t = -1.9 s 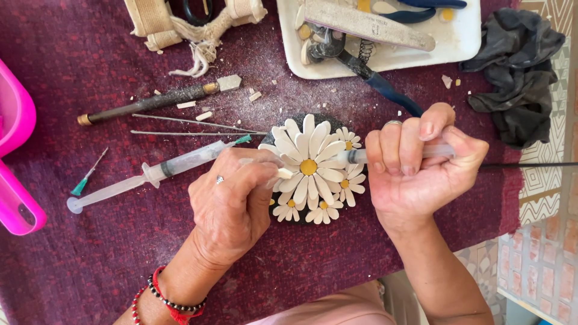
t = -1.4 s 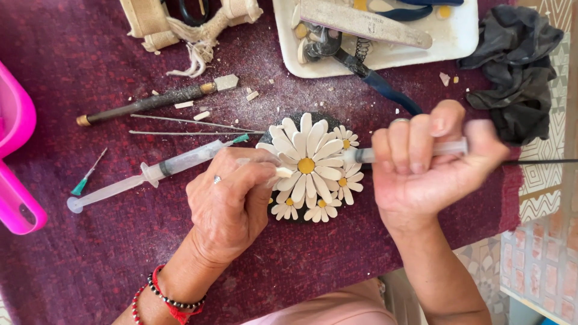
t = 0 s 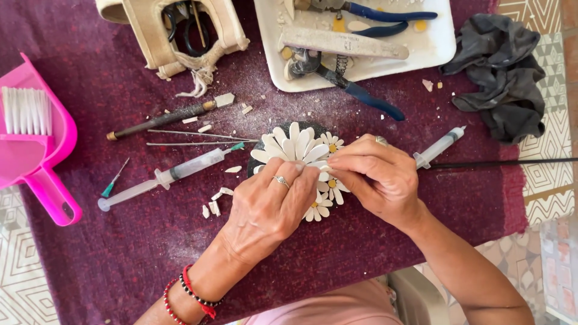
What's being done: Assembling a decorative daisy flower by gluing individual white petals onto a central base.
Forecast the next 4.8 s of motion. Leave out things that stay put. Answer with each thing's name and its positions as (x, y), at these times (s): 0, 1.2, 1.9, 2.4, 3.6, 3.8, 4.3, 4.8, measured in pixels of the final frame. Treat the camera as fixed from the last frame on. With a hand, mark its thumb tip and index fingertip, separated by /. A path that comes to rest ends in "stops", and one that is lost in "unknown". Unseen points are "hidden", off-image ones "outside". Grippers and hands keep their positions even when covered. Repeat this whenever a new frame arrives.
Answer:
left hand: (313, 172)/(312, 174) (300, 190)/(307, 170) (302, 188)/(310, 167) (304, 188)/(312, 171) (309, 187)/(314, 172) (308, 188)/(316, 172) (310, 187)/(318, 171) (313, 188)/(319, 172)
right hand: (329, 167)/(327, 164) (330, 158)/(328, 152) (334, 159)/(330, 153) (334, 159)/(329, 154) (361, 161)/(358, 153) (357, 172)/(365, 166) (351, 176)/(359, 170) (359, 170)/(370, 164)

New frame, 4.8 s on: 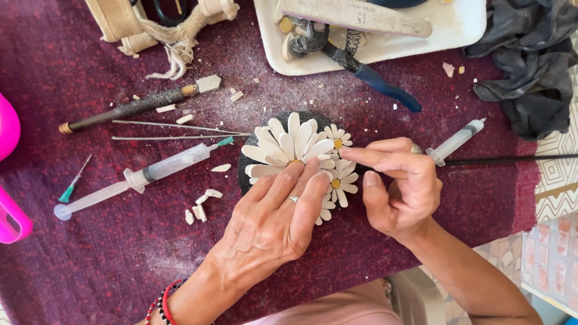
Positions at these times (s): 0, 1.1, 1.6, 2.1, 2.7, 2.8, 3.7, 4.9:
left hand: (316, 195)/(323, 175) (157, 134)/(119, 133) (167, 124)/(110, 136) (162, 128)/(147, 125) (221, 225)/(217, 214) (245, 235)/(228, 230) (216, 185)/(217, 181) (283, 217)/(317, 201)
right hand: (371, 174)/(384, 167) (356, 176)/(366, 163) (359, 186)/(367, 182) (384, 170)/(401, 172) (359, 168)/(365, 167) (359, 175)/(362, 175) (366, 161)/(361, 159) (336, 221)/(342, 216)

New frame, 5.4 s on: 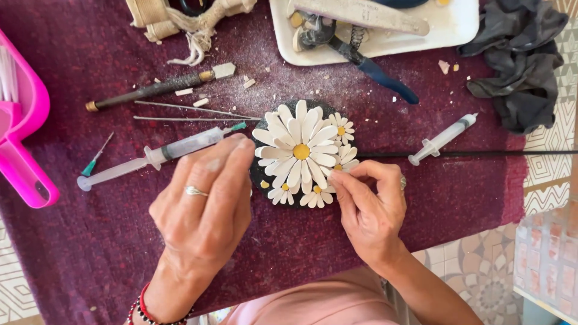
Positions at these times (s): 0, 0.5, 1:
left hand: (242, 158)/(250, 141) (249, 163)/(257, 149) (249, 164)/(261, 148)

